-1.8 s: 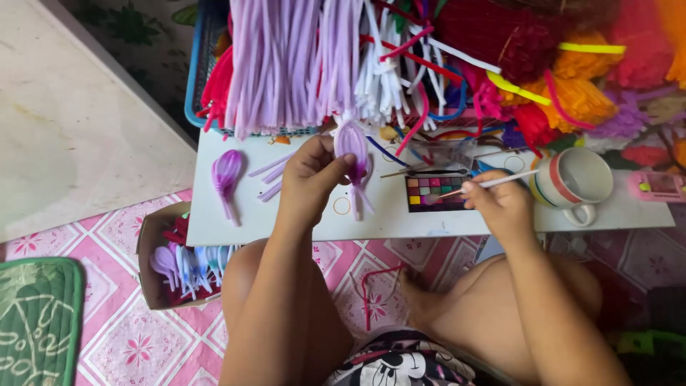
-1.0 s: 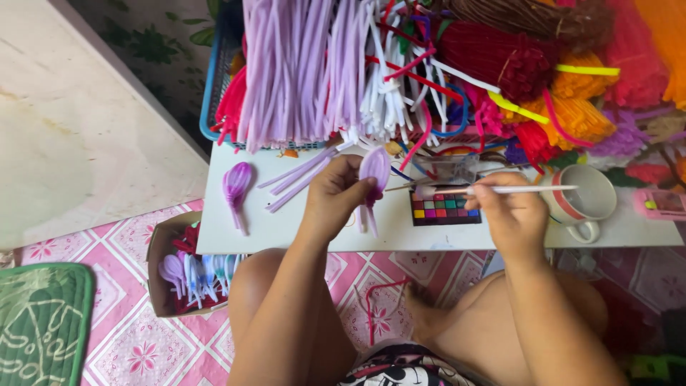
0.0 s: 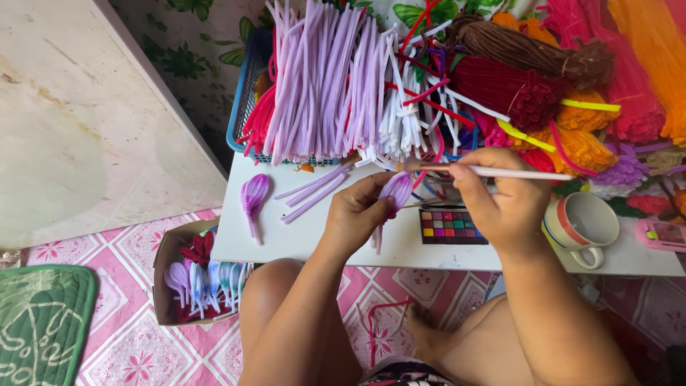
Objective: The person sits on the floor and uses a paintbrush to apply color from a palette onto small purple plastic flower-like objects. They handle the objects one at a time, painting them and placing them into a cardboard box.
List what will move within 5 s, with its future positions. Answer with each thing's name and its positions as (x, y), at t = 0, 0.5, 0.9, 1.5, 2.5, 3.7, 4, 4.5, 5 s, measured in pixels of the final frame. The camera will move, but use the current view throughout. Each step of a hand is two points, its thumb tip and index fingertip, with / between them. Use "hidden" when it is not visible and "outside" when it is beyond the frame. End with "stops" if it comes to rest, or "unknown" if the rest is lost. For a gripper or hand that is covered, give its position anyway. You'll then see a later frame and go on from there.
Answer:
pink-handled makeup brush: (482, 172) (506, 173) (488, 219) (481, 222) (517, 209) (493, 188) (489, 194) (470, 202) (514, 199)
right hand: (453, 164)/(460, 162) (469, 165)/(477, 163) (475, 215)/(475, 219) (467, 220)/(473, 221) (488, 200)/(493, 197) (465, 178)/(471, 175) (455, 186)/(462, 181) (438, 194)/(447, 185) (490, 196)/(497, 193)

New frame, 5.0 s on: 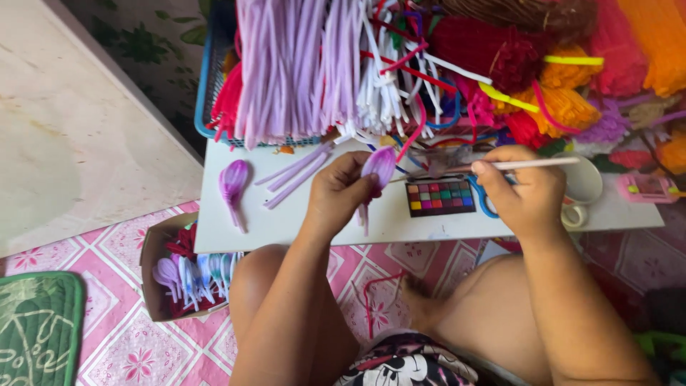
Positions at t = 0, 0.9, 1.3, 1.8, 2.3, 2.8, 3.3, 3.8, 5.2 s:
pink-handled makeup brush: (499, 165) (453, 197) (486, 183) (466, 167) (438, 167) (436, 170) (441, 158) (490, 156) (453, 173)
right hand: (475, 163)/(482, 160) (439, 194)/(449, 196) (453, 176)/(463, 170) (434, 161)/(444, 152) (411, 163)/(422, 155) (409, 166)/(421, 159) (413, 153)/(427, 152) (468, 151)/(472, 150) (418, 165)/(429, 160)

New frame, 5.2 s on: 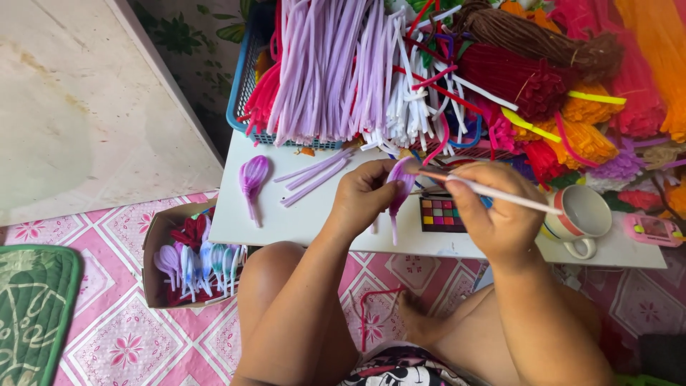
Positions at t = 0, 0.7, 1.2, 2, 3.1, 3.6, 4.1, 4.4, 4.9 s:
pink-handled makeup brush: (482, 190) (479, 172) (488, 172) (478, 206) (459, 216) (469, 210) (467, 166) (519, 176) (501, 207)
purple pipe-cleaner petal: (400, 183) (401, 178) (401, 186) (400, 180) (396, 182) (398, 182) (399, 186) (383, 182) (253, 177)
left hand: (401, 184)/(404, 172) (395, 185)/(403, 161) (401, 185)/(405, 173) (397, 174)/(400, 179) (389, 174)/(389, 184) (392, 175)/(389, 186) (398, 176)/(394, 187) (379, 175)/(375, 189) (258, 157)/(253, 161)
right hand: (449, 178)/(459, 175) (449, 164)/(461, 160) (457, 163)/(467, 160) (463, 205)/(473, 208) (424, 210)/(431, 209) (444, 203)/(452, 201) (439, 161)/(449, 156) (482, 165)/(487, 166) (499, 199)/(499, 198)

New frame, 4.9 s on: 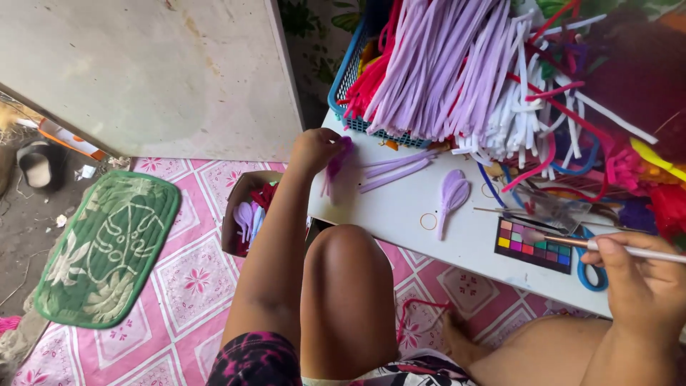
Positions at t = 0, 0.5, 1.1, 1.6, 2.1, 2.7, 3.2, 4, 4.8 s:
pink-handled makeup brush: (606, 248) (608, 236) (605, 273) (567, 241) (561, 240) (641, 205) (648, 207) (660, 228) (570, 251)
purple pipe-cleaner petal: (452, 192) (452, 192) (455, 187) (475, 182) (486, 180) (506, 202) (508, 203) (507, 198) (505, 193)
left hand: (348, 139)/(342, 142) (348, 153)/(333, 171) (444, 198)/(434, 193) (460, 197)/(458, 195) (470, 195)/(468, 191) (491, 215)/(504, 199) (491, 215)/(509, 195) (489, 209)/(506, 188) (490, 206)/(503, 188)
right hand: (607, 238)/(606, 237) (616, 235)/(607, 226) (582, 260)/(585, 246) (553, 241)/(556, 239) (543, 243)/(548, 239) (590, 189)/(593, 187) (605, 186)/(607, 182) (621, 215)/(627, 207) (550, 250)/(558, 246)

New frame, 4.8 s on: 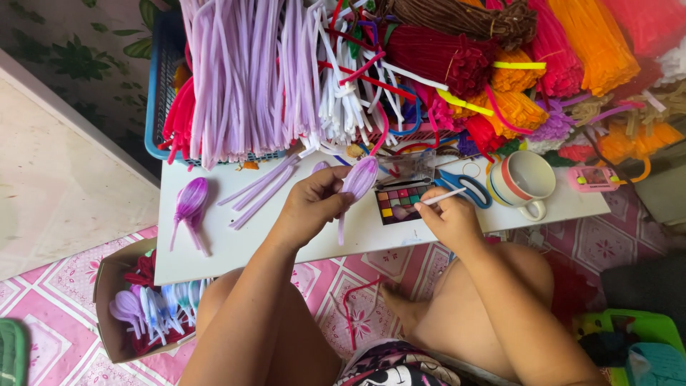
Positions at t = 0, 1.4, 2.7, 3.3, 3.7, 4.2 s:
pink-handled makeup brush: (433, 200) (451, 170) (446, 163) (461, 161) (451, 170) (436, 196)
purple pipe-cleaner petal: (358, 180) (356, 184) (354, 186) (355, 186) (352, 186) (340, 179)
left hand: (351, 197)/(355, 175) (345, 201)/(354, 171) (344, 201)/(352, 170) (344, 201)/(352, 170) (342, 201)/(349, 169) (339, 199)/(343, 186)
right hand: (420, 206)/(424, 201) (413, 172)/(420, 165) (411, 163)/(418, 161) (422, 160)/(429, 160) (413, 172)/(419, 168) (418, 202)/(422, 199)

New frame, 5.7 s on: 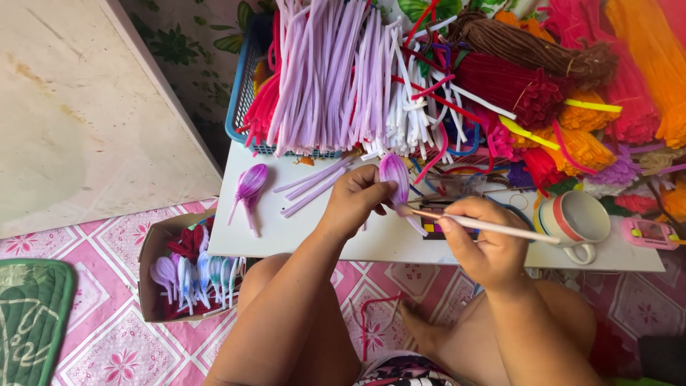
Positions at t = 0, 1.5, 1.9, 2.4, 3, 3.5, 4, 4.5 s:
pink-handled makeup brush: (478, 224) (478, 217) (450, 223) (496, 211) (473, 227) (502, 229) (448, 232) (476, 221)
right hand: (445, 215)/(450, 211) (448, 213)/(451, 210) (423, 212)/(422, 207) (472, 212)/(476, 207) (463, 230)/(467, 226) (466, 223)/(471, 220) (425, 223)/(429, 219) (450, 210)/(453, 206)

